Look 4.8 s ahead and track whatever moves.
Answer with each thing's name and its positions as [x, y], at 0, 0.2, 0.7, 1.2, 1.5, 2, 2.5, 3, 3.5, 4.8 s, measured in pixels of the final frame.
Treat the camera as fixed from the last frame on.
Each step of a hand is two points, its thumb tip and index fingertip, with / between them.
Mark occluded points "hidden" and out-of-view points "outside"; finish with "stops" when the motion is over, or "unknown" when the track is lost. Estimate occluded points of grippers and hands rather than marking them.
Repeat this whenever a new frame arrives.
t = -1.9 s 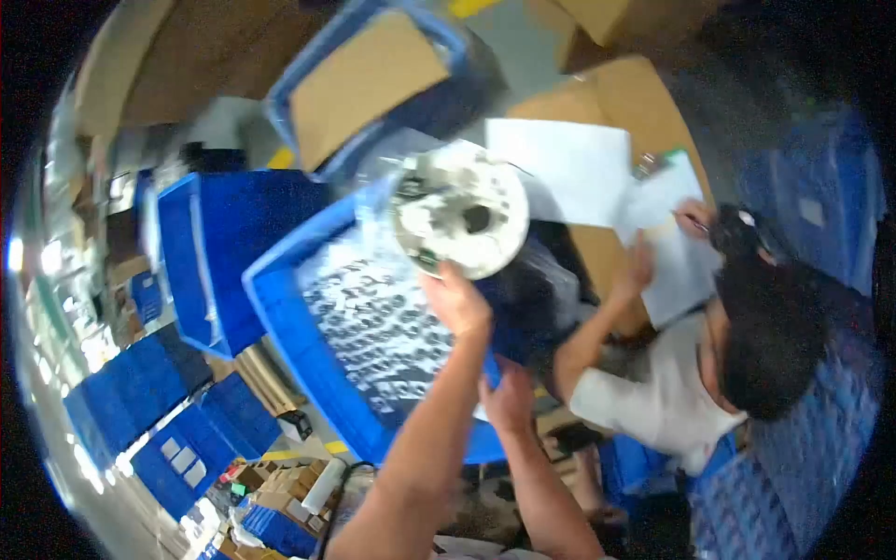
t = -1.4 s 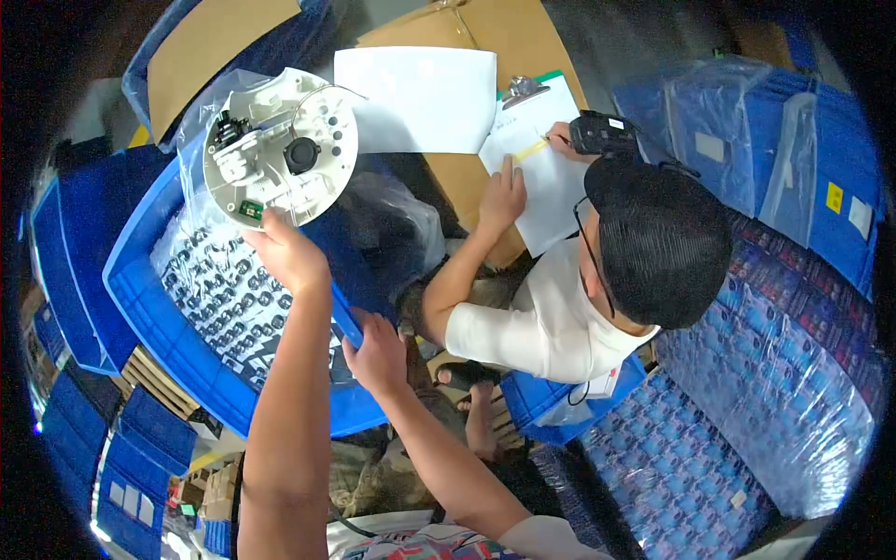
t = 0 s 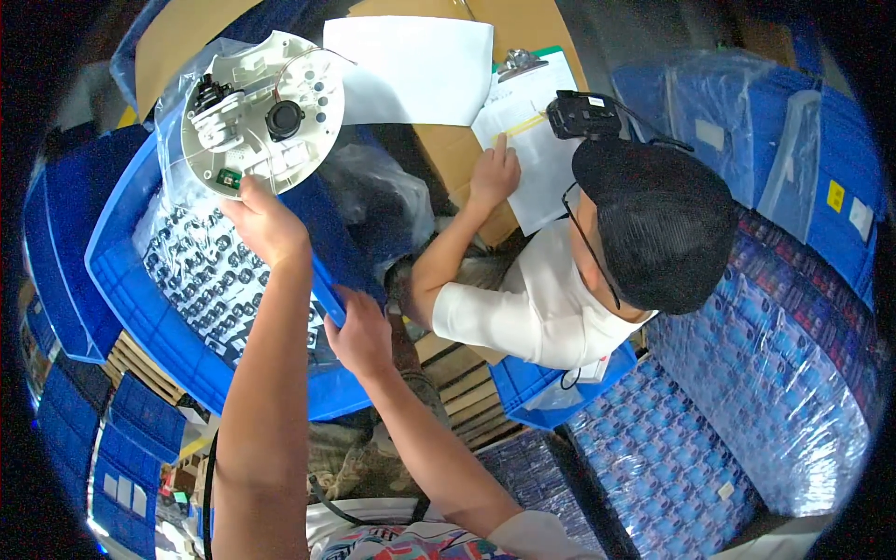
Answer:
round white plastic housing with speaker and clear bag: [263, 116] [259, 113] [249, 115] [240, 111] [239, 111] [261, 111] [256, 112] [249, 111] [247, 111] [257, 114]
left hand: [243, 176]/[238, 185] [240, 176]/[239, 185] [230, 175]/[231, 179] [220, 171]/[217, 179] [219, 173]/[215, 171] [243, 172]/[230, 180] [232, 174]/[236, 183] [232, 172]/[233, 182] [225, 171]/[227, 182] [233, 176]/[237, 184]

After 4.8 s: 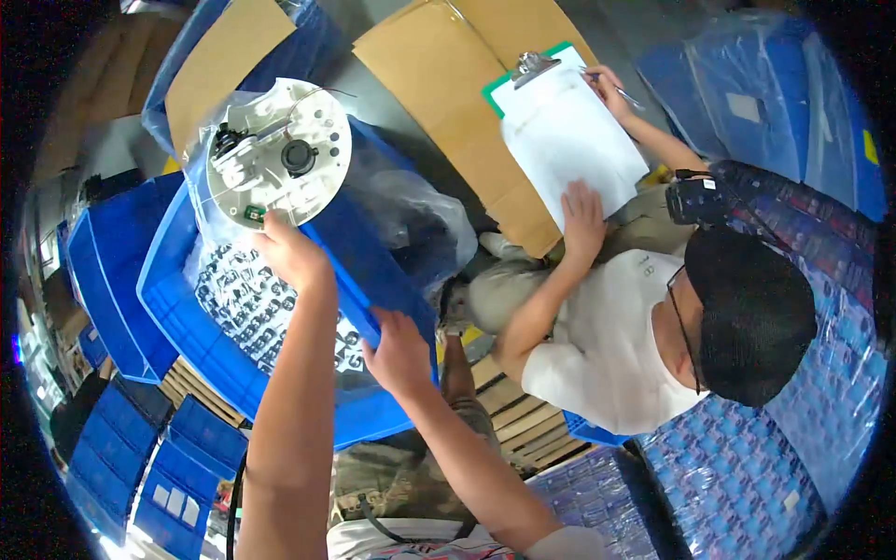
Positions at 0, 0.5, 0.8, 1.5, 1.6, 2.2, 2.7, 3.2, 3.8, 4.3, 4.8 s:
round white plastic housing with speaker and clear bag: [280, 155] [278, 155] [273, 154] [286, 152] [280, 157] [278, 153] [277, 156] [266, 158] [253, 168] stops
left hand: [264, 213]/[272, 220] [262, 211]/[270, 220] [259, 213]/[269, 219] [268, 212]/[271, 214] [266, 212]/[272, 215] [264, 210]/[270, 218] [262, 212]/[267, 216] [250, 211]/[251, 211] [242, 221]/[247, 209] [240, 224]/[249, 214] [242, 223]/[248, 217]

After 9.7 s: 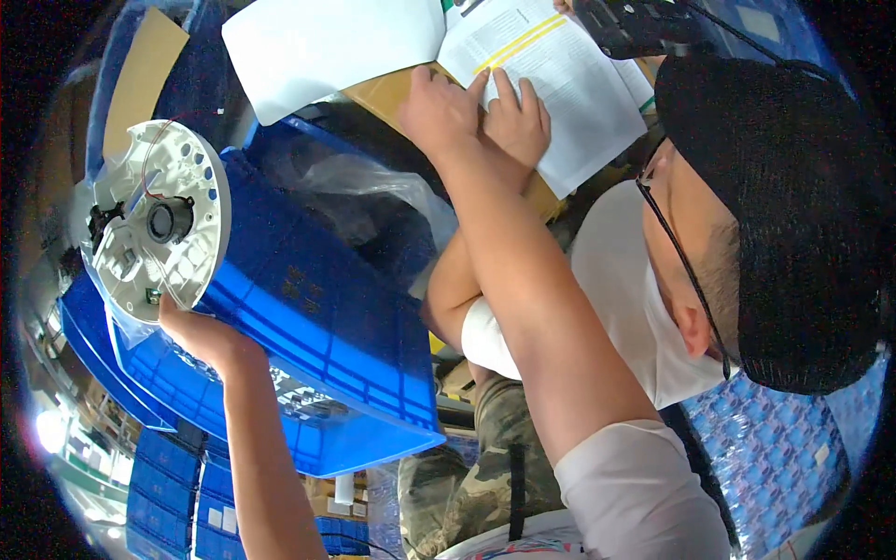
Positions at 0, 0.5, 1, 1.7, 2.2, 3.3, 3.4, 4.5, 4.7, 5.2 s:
round white plastic housing with speaker and clear bag: [161, 221] [163, 223] [163, 223] [164, 223] [166, 224] [165, 224] [165, 224] [164, 225] [171, 220] [177, 207]
right hand: [418, 96]/[428, 80] [419, 97]/[428, 80] [419, 91]/[424, 81] [420, 90]/[420, 76] [421, 91]/[422, 77] [420, 92]/[422, 79] [420, 93]/[422, 79] [405, 109]/[415, 90] [352, 179]/[355, 164] [297, 382]/[294, 335]

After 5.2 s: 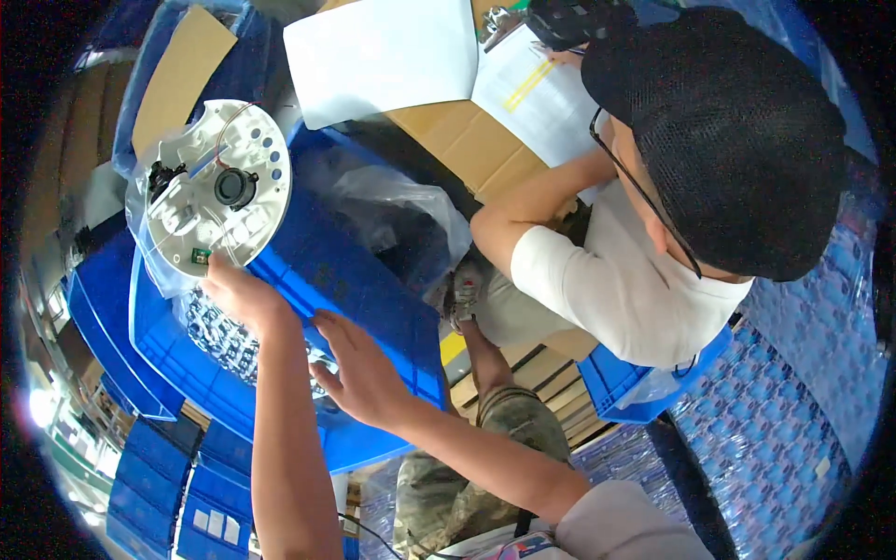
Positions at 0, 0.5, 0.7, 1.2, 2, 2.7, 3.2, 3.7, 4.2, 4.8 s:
round white plastic housing with speaker and clear bag: [220, 189] [222, 185] [232, 181] [233, 184] [242, 181] [241, 184] [244, 183] [245, 182] [231, 184] [228, 183]
left hand: [208, 254]/[219, 251] [213, 251]/[224, 247] [220, 248]/[230, 247] [222, 252]/[240, 247] [232, 248]/[245, 243] [230, 250]/[245, 248] [229, 252]/[243, 249] [231, 250]/[243, 245] [220, 253]/[232, 248] [216, 250]/[233, 251]
right hand: [316, 363]/[318, 318] [329, 352]/[326, 308] [333, 350]/[333, 310] [335, 348]/[340, 312] [341, 336]/[352, 311] [339, 337]/[350, 312] [338, 339]/[350, 312] [340, 341]/[350, 313] [333, 347]/[341, 316] [334, 349]/[339, 313]

